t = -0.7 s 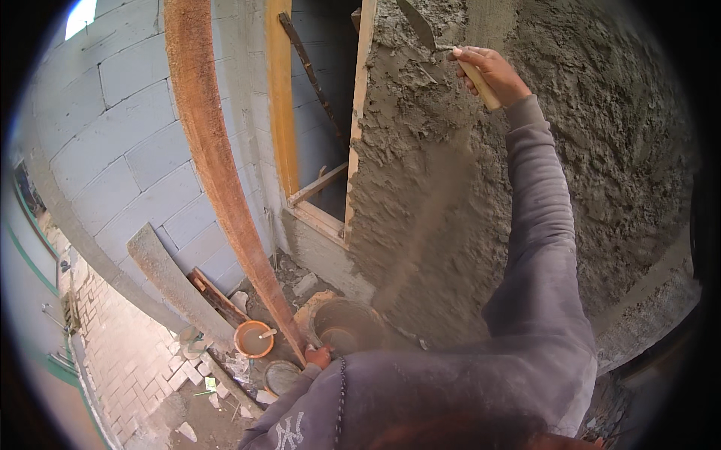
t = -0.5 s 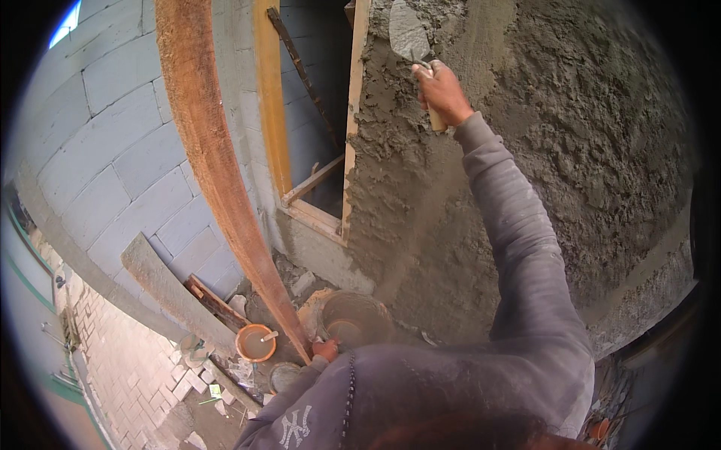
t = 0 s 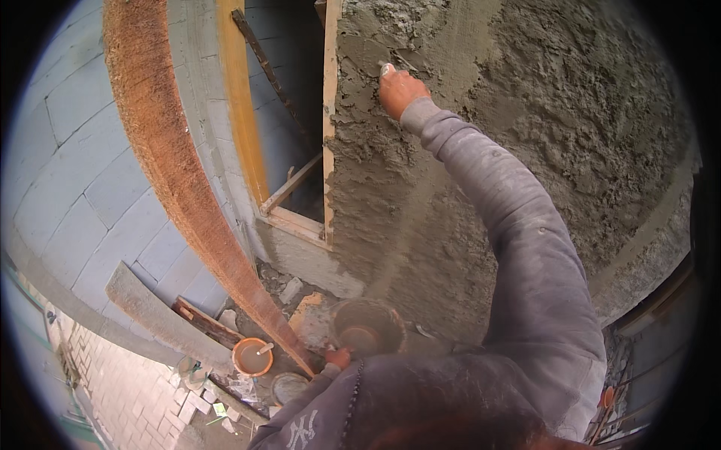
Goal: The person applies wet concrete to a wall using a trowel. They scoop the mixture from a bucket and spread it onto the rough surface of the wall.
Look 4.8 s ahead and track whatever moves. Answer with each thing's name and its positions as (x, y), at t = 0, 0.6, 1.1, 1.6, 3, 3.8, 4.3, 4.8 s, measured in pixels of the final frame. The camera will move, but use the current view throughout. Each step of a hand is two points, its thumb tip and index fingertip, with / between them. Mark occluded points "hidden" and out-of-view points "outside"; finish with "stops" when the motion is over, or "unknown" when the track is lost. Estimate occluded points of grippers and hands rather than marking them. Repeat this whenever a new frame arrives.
trowel with wooden handle: (383, 65) (481, 204) (461, 292) (472, 343) (461, 323) (477, 288) (438, 320) (420, 316)
cement-coated orange bucket: (367, 328) (362, 311) (419, 298) (454, 308) (458, 296) (460, 295) (444, 301) (380, 296)
left hand: (347, 354)/(346, 343) (352, 336)/(346, 334) (406, 325)/(394, 301) (437, 339)/(423, 316) (446, 331)/(428, 308) (444, 332)/(438, 301) (427, 335)/(418, 304) (367, 329)/(354, 314)
right hand: (387, 82)/(392, 79) (496, 219)/(485, 210) (473, 315)/(472, 311) (482, 336)/(473, 347) (480, 337)/(473, 319) (486, 302)/(481, 292) (458, 332)/(443, 323) (432, 323)/(428, 322)

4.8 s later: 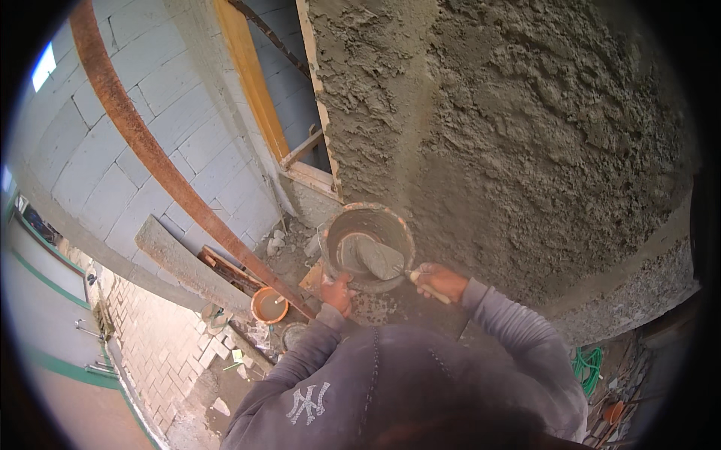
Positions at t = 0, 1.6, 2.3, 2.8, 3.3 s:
trowel with wooden handle: (403, 271) outside hidden hidden hidden
cement-coated orange bucket: (367, 245) (369, 291) (354, 293) (354, 310) (393, 353)
left hand: (348, 276)/(340, 260) (349, 306)/(351, 309) (340, 307)/(338, 303) (337, 330)/(337, 328) (373, 359)/(371, 357)
right hand: (414, 280)/(413, 279) outside outside (491, 132)/(496, 126) (456, 439)/(457, 438)

